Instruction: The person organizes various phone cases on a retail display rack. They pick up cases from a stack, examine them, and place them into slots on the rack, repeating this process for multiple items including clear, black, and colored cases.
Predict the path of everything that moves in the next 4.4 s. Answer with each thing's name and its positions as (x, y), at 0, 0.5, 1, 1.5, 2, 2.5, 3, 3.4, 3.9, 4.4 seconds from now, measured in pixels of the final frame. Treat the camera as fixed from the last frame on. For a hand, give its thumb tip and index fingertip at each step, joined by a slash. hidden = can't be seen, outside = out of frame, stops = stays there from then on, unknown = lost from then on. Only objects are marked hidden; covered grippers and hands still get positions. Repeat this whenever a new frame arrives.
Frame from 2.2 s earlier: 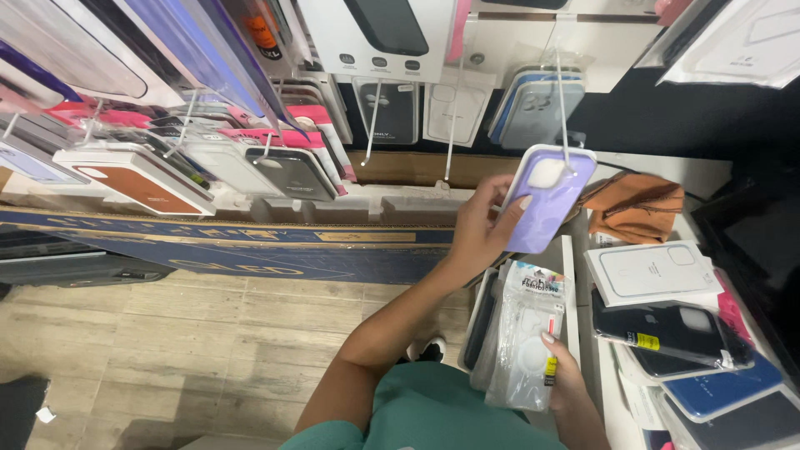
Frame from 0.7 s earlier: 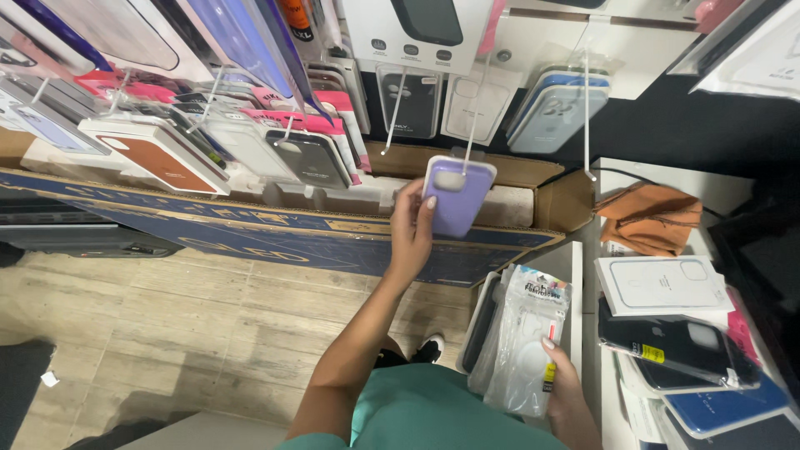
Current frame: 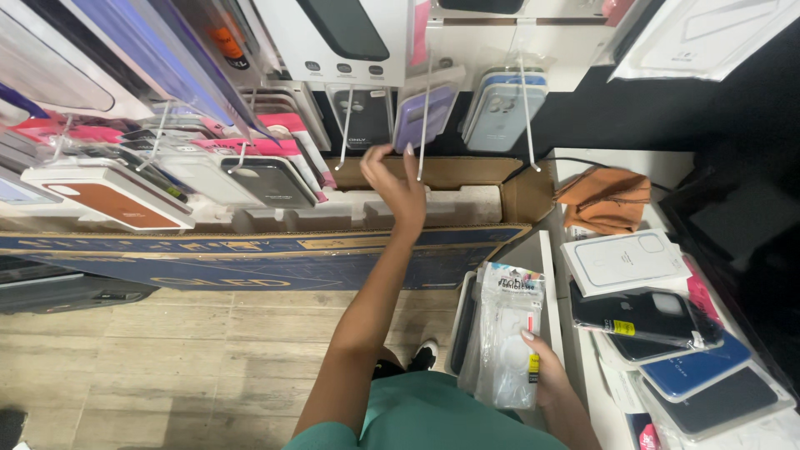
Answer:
pale gray-blue phone case: (505, 116) (509, 117) (518, 141) (526, 214) (516, 253) (351, 275) (201, 272) (222, 240) (257, 206) (261, 190)
bagged clear ring case with yellow sticker: (512, 337) (509, 341) (506, 340) (508, 340) (506, 349) (470, 335) (435, 321) (403, 347) (387, 368) (404, 364)
black phone case in white tray: (465, 323) (463, 324) (460, 325) (459, 338) (459, 343) (425, 333) (392, 324) (359, 339) (347, 351) (366, 345)
left hand: (405, 150)/(392, 148) (518, 131)/(475, 102) (507, 152)/(499, 140) (514, 206)/(497, 154) (507, 242)/(510, 199) (344, 266)/(326, 235) (186, 266)/(177, 238) (205, 236)/(205, 204) (244, 210)/(236, 182) (245, 215)/(220, 199)

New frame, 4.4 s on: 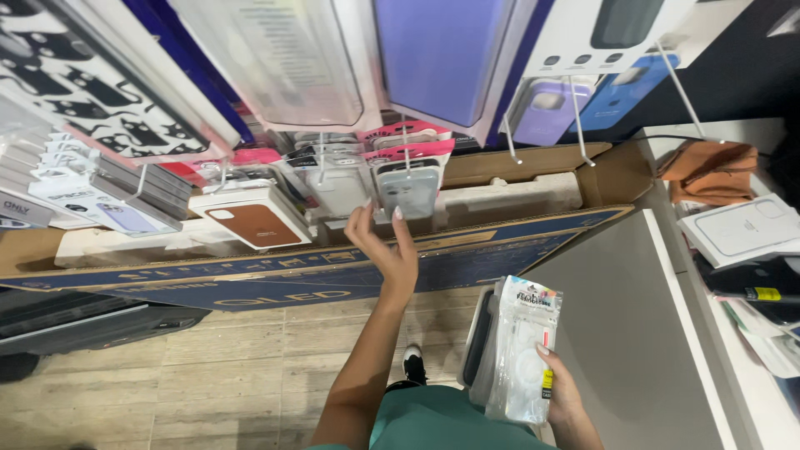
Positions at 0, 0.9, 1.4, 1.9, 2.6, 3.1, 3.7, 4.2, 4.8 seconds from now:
bright blue phone case: (622, 93) (630, 90) (637, 92) (665, 140) (675, 198) (712, 210) (427, 223) (411, 210) (405, 201)
bagged clear ring case with yellow sticker: (524, 351) (633, 324) (638, 322) (632, 321) (635, 318) (643, 324) (625, 308) (631, 316) (628, 324)
black phone case in white tray: (479, 337) (579, 312) (587, 311) (580, 311) (579, 315) (586, 323) (572, 312) stops
left hand: (397, 215)/(375, 202) (634, 122)/(599, 91) (636, 105)/(590, 84) (655, 140)/(625, 103) (650, 207)/(633, 166) (670, 220)/(670, 188) (404, 244)/(386, 227) (385, 229)/(368, 211) (487, 228)/(472, 226)
right hand: (538, 348)/(521, 339) (649, 321)/(622, 315) (656, 315)/(628, 315) (649, 315)/(626, 312) (646, 311)/(626, 314) (655, 308)/(631, 304) (644, 315)/(633, 307) (646, 308)/(624, 309) (645, 319)/(620, 313)

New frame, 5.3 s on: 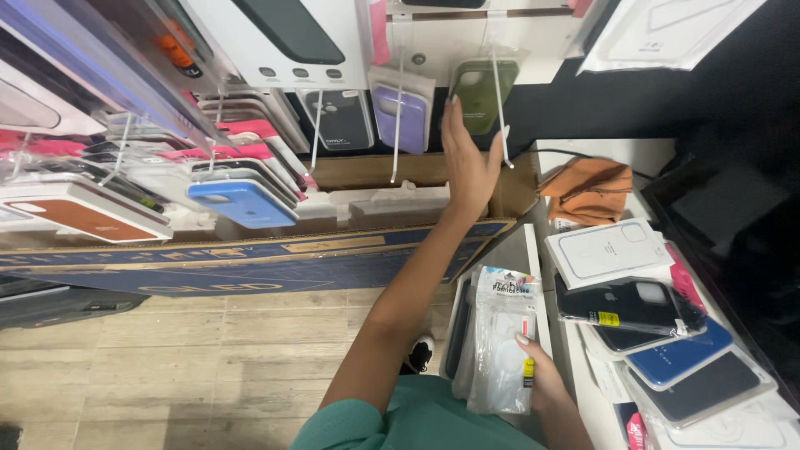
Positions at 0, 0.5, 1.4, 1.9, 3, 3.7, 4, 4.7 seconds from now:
olive green phone case: (482, 96) (497, 98) (506, 188) (478, 233) (324, 171) (322, 122) stops
bagged clear case with white 14 Plus insert: hidden hidden (467, 100) (467, 100) (467, 100) (467, 100) (475, 95) (486, 133)
left hand: (500, 133)/(456, 102) (496, 107)/(453, 87) (494, 189)/(479, 146) (464, 234)/(445, 190) (310, 173)/(285, 149) (419, 189)/(424, 174) (480, 132)/(444, 101) (468, 142)/(471, 137)

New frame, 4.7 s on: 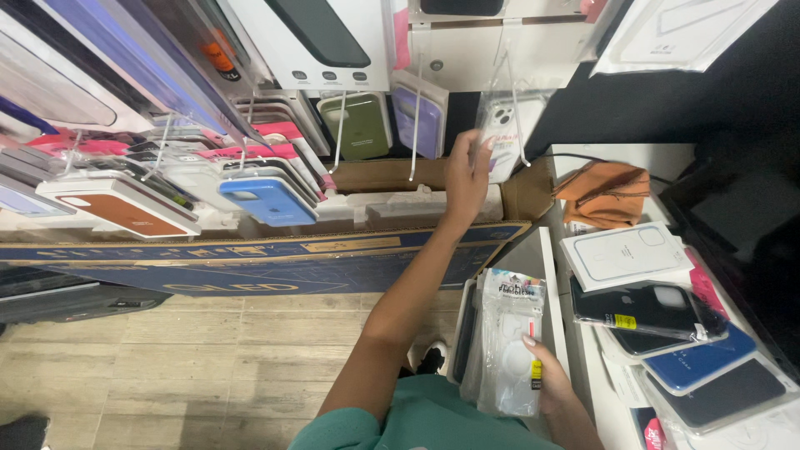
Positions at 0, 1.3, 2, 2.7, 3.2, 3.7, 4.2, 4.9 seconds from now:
bagged clear case with white 14 Plus insert: (506, 134) (427, 232) (356, 175) (353, 143) stops
bagged clear ring case with yellow sticker: (512, 345) (502, 347) (506, 346) (526, 332) (502, 323) (488, 324) (470, 312) (420, 278)
clear case in colorful mobile packet: hidden hidden hidden hidden hidden hidden (458, 297) (409, 285)
black phone case in white tray: (466, 333) (465, 334) (467, 331) (482, 304) (470, 302) (455, 298) hidden hidden
left hand: (488, 142)/(490, 139) (404, 243)/(404, 225) (336, 185)/(334, 172) (392, 210)/(371, 195) (474, 305)/(484, 276) (468, 317)/(469, 281) (443, 316)/(439, 276) (406, 291)/(412, 256)
right hand: (524, 339)/(507, 336) (524, 338)/(508, 336) (528, 336)/(510, 333) (540, 332)/(525, 318) (515, 316)/(535, 289) (506, 310)/(524, 289) (508, 302)/(498, 297) (477, 287)/(470, 276)

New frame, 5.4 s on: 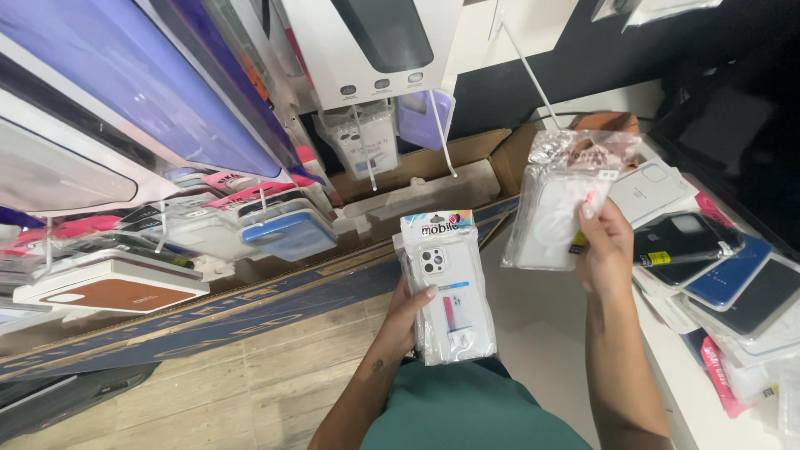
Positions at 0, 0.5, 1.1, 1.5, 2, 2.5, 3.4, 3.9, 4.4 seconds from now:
bagged clear ring case with yellow sticker: (561, 202) (516, 136) (478, 84) (478, 84) (478, 84) (478, 84) hidden hidden hidden
clear case in colorful mobile packet: (449, 290) (425, 305) (420, 295) (444, 263) (478, 264) (551, 186) (493, 90) (474, 93) (474, 93)
clear case in white-topped bag: hidden hidden hidden hidden hidden (434, 278) (437, 277) (445, 272) (450, 275)
left hand: (442, 288)/(433, 262) (428, 300)/(418, 272) (434, 290)/(420, 258) (451, 270)/(427, 239) (467, 281)/(444, 245) (439, 281)/(424, 257) (451, 292)/(422, 255) stops
right hand: (589, 207)/(583, 193) (544, 124)/(539, 118) (500, 99)/(517, 97) (470, 279)/(483, 255) (494, 287)/(508, 269) (568, 210)/(580, 198) (505, 107)/(523, 104) (486, 250)/(493, 246) (481, 268)/(494, 252)

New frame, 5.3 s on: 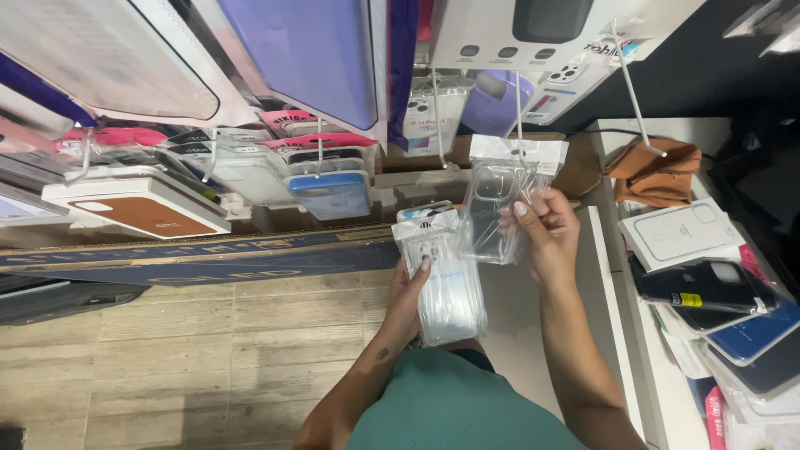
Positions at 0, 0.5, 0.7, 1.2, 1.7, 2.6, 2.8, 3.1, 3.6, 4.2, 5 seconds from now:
clear case in white-topped bag: (509, 200) (501, 113) (500, 105) (490, 113) (490, 113) (490, 113) hidden hidden hidden hidden hidden
clear case in white-topped bag: (444, 280) (440, 279) (451, 275) (465, 274) (491, 275) (497, 168) (496, 130) (489, 116) (499, 121) stops
clear case in colorful mobile packet: hidden hidden (453, 266) (469, 266) (455, 275) (434, 282) (438, 279) (449, 272) (460, 270) (511, 270) (599, 176)
black phone case in white tray: hidden hidden hidden hidden hidden hidden hidden (442, 256) (459, 256) (450, 260) (461, 260)
left hand: (427, 259)/(418, 244) (425, 260)/(409, 243) (445, 262)/(422, 236) (463, 266)/(444, 231) (454, 265)/(447, 245) (424, 262)/(421, 260) (432, 262)/(427, 254) (447, 267)/(437, 245) (469, 274)/(450, 248) (451, 263)/(447, 243) (455, 271)/(453, 244)
right hand: (518, 203)/(525, 198) (512, 111)/(521, 119) (510, 115)/(532, 116) (490, 257)/(508, 240) (544, 225)/(539, 229) (560, 134)/(560, 140) (558, 102)/(556, 110) (548, 87)/(548, 96) (501, 231)/(505, 225) (568, 241)/(572, 239) (658, 156)/(668, 164)

